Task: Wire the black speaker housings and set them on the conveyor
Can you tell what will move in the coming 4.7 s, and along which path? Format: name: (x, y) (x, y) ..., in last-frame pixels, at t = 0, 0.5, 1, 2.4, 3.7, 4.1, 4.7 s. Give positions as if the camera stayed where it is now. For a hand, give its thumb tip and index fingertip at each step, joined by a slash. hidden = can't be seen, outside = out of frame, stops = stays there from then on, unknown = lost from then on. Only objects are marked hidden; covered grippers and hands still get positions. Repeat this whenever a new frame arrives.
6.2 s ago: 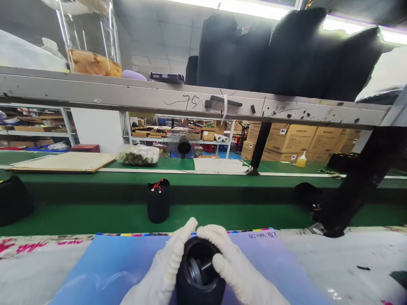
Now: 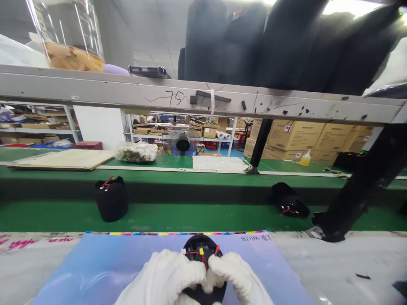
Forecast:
black speaker housing with wires: (203, 267) (201, 265) (202, 270) (197, 269) hidden (197, 269) (196, 274)
right hand: outside/(209, 270) (223, 282)/(224, 296) (222, 264)/(220, 277) unknown

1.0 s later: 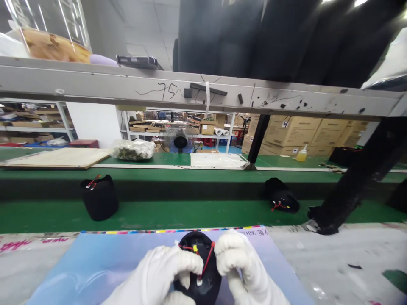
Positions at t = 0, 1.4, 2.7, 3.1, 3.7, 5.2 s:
black speaker housing with wires: (198, 268) (194, 266) hidden (193, 267) (191, 273) (190, 187)

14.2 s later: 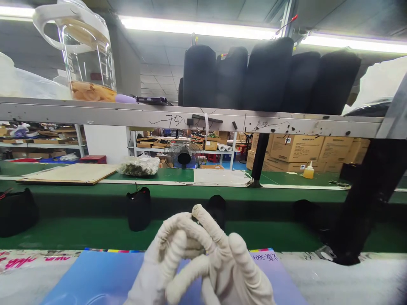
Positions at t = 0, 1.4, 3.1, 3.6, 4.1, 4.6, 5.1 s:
black speaker housing with wires: (216, 211) (216, 211) (192, 284) (195, 292) (194, 297) (191, 290) (194, 298)
left hand: (179, 227)/(183, 214) (150, 213)/(173, 202) (176, 271)/(178, 243) (182, 284)/(183, 252) (169, 272)/(178, 241) (190, 290)/(176, 244) (187, 285)/(190, 258)

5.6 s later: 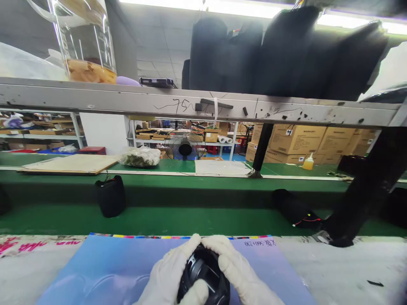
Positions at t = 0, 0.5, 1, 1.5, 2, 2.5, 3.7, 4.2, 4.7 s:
black speaker housing with wires: (203, 276) (206, 273) (204, 272) (204, 274) (186, 265) (212, 269) (205, 279) stops
left hand: (199, 284)/(196, 239) (187, 254)/(195, 232) (190, 257)/(192, 231) (199, 286)/(195, 236) (173, 244)/(168, 213) (172, 225)/(177, 220) (194, 251)/(205, 255) (197, 250)/(202, 252) (185, 262)/(199, 261)
right hand: (225, 262)/(205, 240) (222, 294)/(205, 239) (221, 257)/(201, 238) (219, 268)/(208, 240) (238, 237)/(224, 219) (210, 304)/(203, 233) (224, 264)/(219, 273) (226, 247)/(215, 245) (221, 255)/(226, 256)

